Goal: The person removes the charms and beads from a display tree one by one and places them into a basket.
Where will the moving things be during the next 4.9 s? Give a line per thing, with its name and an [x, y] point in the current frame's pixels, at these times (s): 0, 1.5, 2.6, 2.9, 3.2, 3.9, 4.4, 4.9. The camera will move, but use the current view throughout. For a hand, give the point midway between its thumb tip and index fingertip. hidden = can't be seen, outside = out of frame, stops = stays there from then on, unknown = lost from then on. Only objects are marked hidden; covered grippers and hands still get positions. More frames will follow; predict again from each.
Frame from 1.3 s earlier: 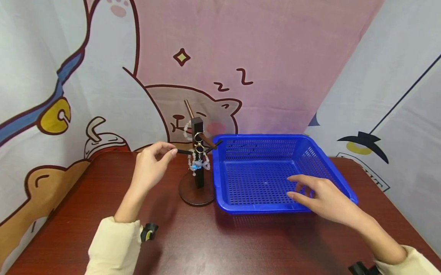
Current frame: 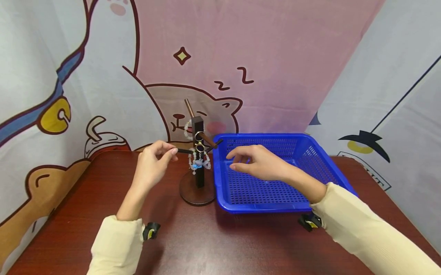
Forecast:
blue fish charm keychain: [199, 152] [198, 152] [208, 154] [211, 157] [215, 159] [220, 162] [228, 167] [240, 172]
right hand: [234, 165] [208, 150] [218, 157] [221, 161] [224, 163] [231, 166] [239, 166] [251, 171]

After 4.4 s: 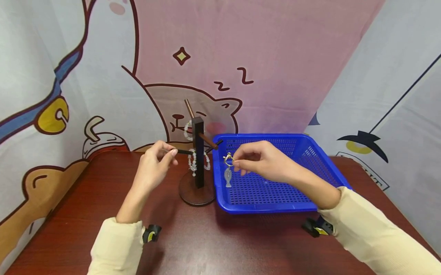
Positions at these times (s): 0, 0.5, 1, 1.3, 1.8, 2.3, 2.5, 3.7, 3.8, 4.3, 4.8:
blue fish charm keychain: [228, 167] [240, 173] [249, 186] [249, 191] [238, 201] stops
right hand: [239, 167] [252, 172] [260, 184] [258, 190] [257, 191] [252, 179] [248, 173] [233, 154] [232, 152] [228, 146] [225, 142]

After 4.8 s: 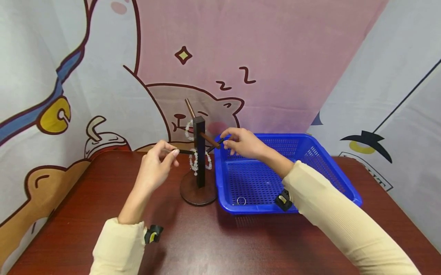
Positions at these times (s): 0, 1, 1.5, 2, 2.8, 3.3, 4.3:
left hand: [182, 151] [179, 147] [180, 142] [183, 138] [182, 136] [174, 140] [182, 153]
right hand: [227, 142] [231, 152] [230, 159] [227, 165] stops

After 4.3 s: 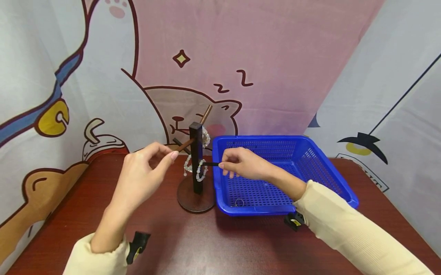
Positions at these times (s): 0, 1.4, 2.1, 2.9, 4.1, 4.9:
left hand: [180, 155] [167, 132] stops
right hand: [226, 169] [205, 181] [201, 181] [209, 170] [207, 171] [206, 174]

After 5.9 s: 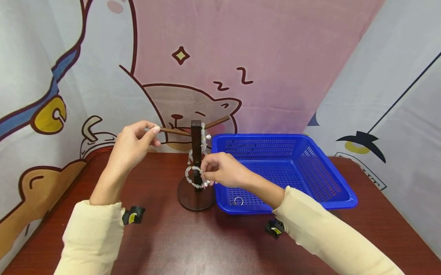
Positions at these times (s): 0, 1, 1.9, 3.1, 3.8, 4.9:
clear bead bracelet: [196, 177] [203, 180] [236, 181] [248, 201] stops
right hand: [207, 178] [216, 180] [249, 180] [260, 197] [257, 192] [237, 169]

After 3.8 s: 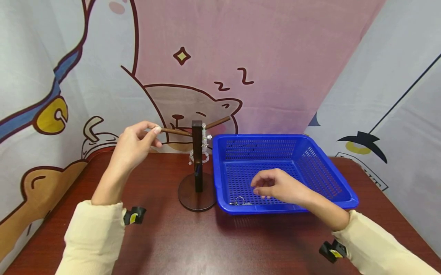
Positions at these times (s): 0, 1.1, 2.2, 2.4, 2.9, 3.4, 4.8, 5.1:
clear bead bracelet: [205, 138] [205, 138] [205, 138] [205, 138] [205, 137] [205, 137] [218, 132] [222, 130]
right hand: [258, 192] [238, 170] [214, 144] [211, 142] [208, 144] [209, 145] [230, 137] [234, 135]

